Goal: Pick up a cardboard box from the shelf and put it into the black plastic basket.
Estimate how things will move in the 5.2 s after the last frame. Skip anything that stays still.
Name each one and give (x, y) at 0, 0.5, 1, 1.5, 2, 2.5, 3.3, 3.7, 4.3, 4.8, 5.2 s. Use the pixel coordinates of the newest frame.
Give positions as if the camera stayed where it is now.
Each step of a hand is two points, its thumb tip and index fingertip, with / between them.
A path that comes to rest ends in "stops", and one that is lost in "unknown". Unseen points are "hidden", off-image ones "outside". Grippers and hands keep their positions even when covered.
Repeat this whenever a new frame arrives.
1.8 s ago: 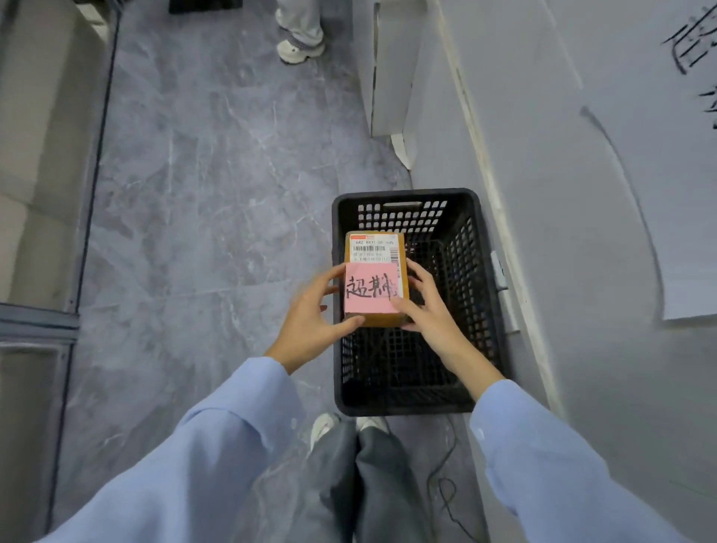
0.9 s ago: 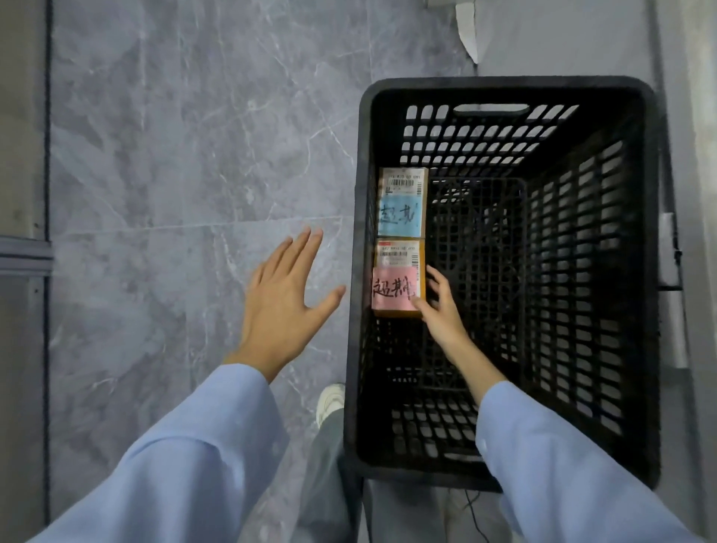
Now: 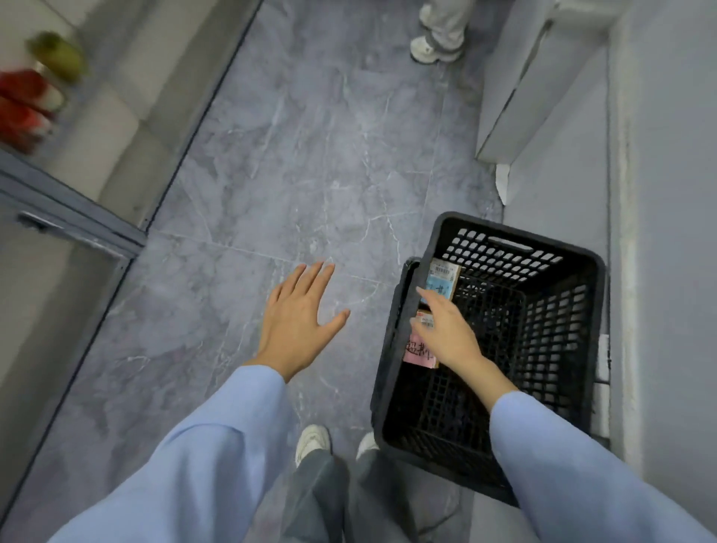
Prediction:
left hand: (348, 306)/(330, 260) outside unknown
right hand: (413, 317)/(419, 287) (28, 307)/(36, 233) unknown

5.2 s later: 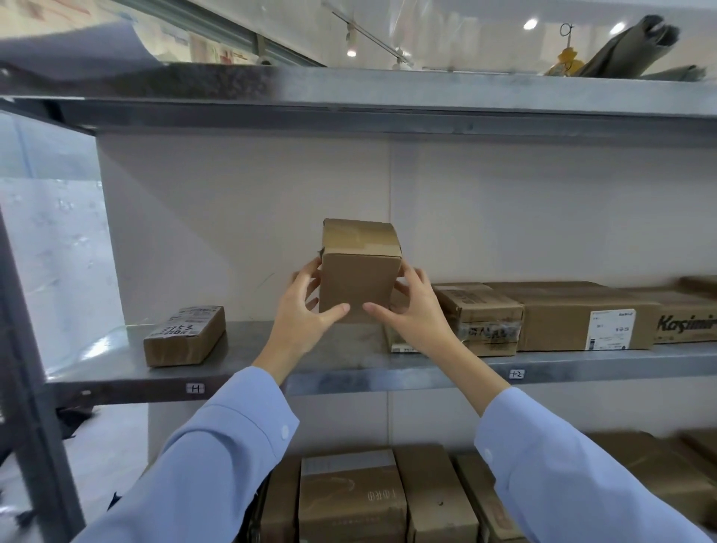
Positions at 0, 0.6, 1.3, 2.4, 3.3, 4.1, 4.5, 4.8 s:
cardboard box with white label and handwritten numbers: (360, 270) (358, 280) (349, 256) (325, 322) (335, 321) stops
small cardboard box with blue note: (401, 330) (401, 330) (401, 330) (401, 330) (401, 330) (407, 318) (409, 275) (407, 265)
left hand: (349, 304)/(325, 258) (350, 308)/(320, 260) (339, 307)/(312, 270) (323, 328)/(314, 301) (405, 312)/(383, 281) (409, 318)/(390, 289) (409, 296)/(392, 257) (407, 279)/(390, 252)
right hand: (364, 303)/(394, 251) (364, 311)/(396, 256) (368, 309)/(389, 271) (350, 329)/(351, 304) (422, 318)/(433, 277) (417, 318)/(423, 291) (427, 295)/(436, 261) (426, 275)/(434, 250)

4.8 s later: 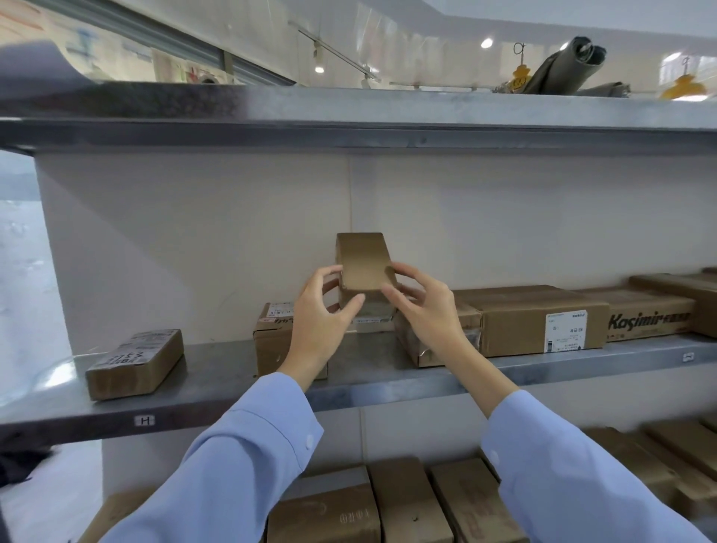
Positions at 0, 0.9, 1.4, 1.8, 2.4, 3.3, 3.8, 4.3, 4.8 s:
small cardboard box with blue note: (365, 279) (368, 263) (363, 261) (353, 254) (354, 282) (326, 276) (330, 276) (346, 275) (348, 273)
left hand: (363, 293)/(345, 267) (366, 296)/(327, 246) (368, 297)/(335, 263) (357, 294)/(325, 247) (345, 304)/(331, 262) (320, 297)/(289, 274) (312, 292)/(285, 258) (318, 306)/(301, 269) (334, 316)/(312, 261)
right hand: (382, 289)/(390, 263) (380, 299)/(401, 245) (371, 300)/(394, 259) (364, 298)/(389, 243) (372, 313)/(394, 257) (391, 298)/(402, 256) (378, 309)/(392, 252) (382, 294)/(407, 245) (387, 291)/(412, 243)

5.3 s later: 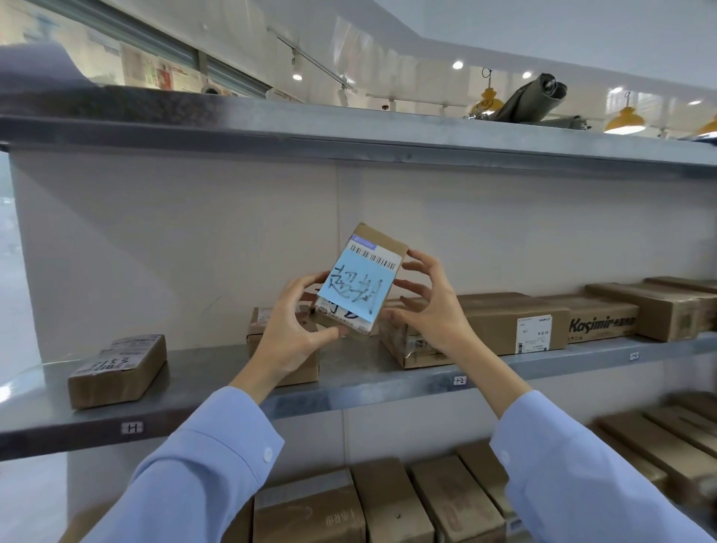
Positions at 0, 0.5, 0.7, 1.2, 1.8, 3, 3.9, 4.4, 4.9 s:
small cardboard box with blue note: (361, 278) (384, 287) (422, 305) (716, 443) hidden hidden hidden hidden hidden
left hand: (350, 330)/(332, 274) (380, 339)/(359, 284) (417, 357)/(396, 303) outside/(665, 416) unknown
right hand: (383, 313)/(405, 254) (399, 353)/(415, 275) (431, 366)/(454, 293) outside unknown

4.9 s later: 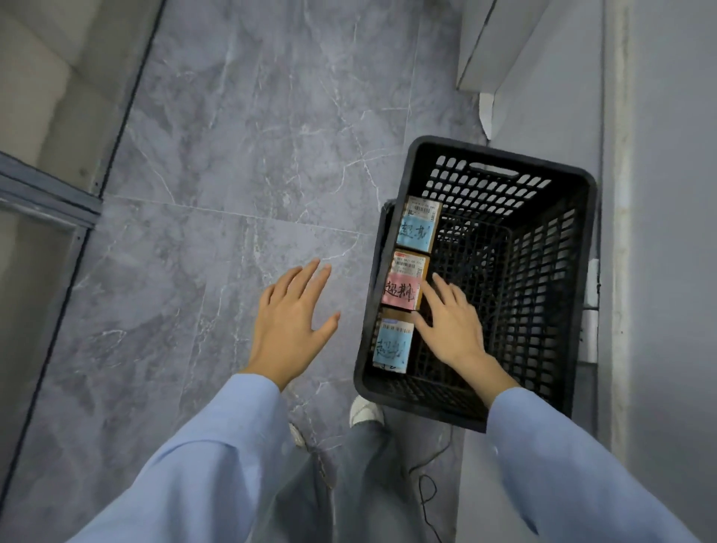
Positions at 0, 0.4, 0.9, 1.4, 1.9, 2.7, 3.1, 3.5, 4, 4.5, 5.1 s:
left hand: (338, 311)/(325, 267) (77, 302)/(14, 236) unknown
right hand: (414, 309)/(423, 274) (218, 262)/(214, 197) unknown

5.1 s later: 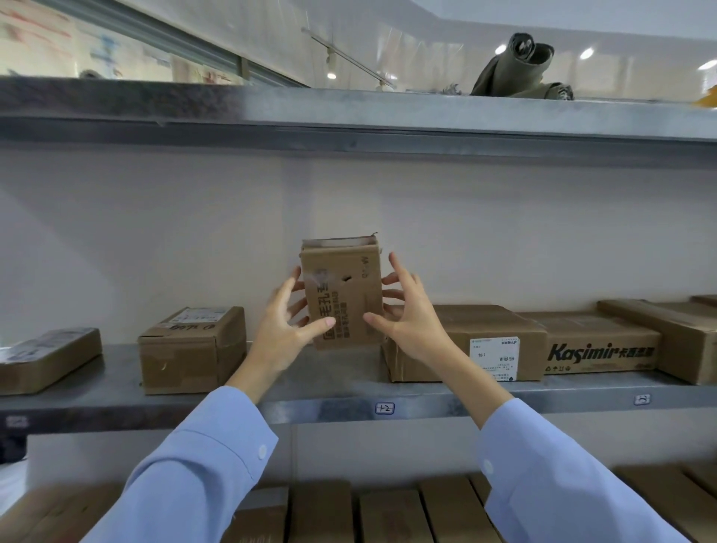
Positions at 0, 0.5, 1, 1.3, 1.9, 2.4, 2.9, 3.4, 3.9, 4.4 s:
taped cardboard box with printed Chinese text: (342, 291) (347, 286) (350, 284) (351, 266) (343, 289) (336, 344) (336, 348) (315, 348) stops
left hand: (334, 315)/(302, 266) (334, 314)/(311, 272) (341, 315)/(319, 270) (345, 317)/(310, 264) (329, 320)/(311, 272) (324, 350)/(314, 317) (320, 343)/(305, 315) (397, 336)/(374, 296) (428, 344)/(397, 311) (425, 338)/(397, 313)
right hand: (365, 315)/(389, 255) (356, 322)/(387, 268) (362, 319)/(381, 262) (369, 314)/(388, 253) (366, 312)/(372, 272) (356, 343)/(355, 320) (355, 323)/(354, 304) (413, 334)/(421, 290) (514, 344)/(513, 299) (517, 345)/(514, 310)

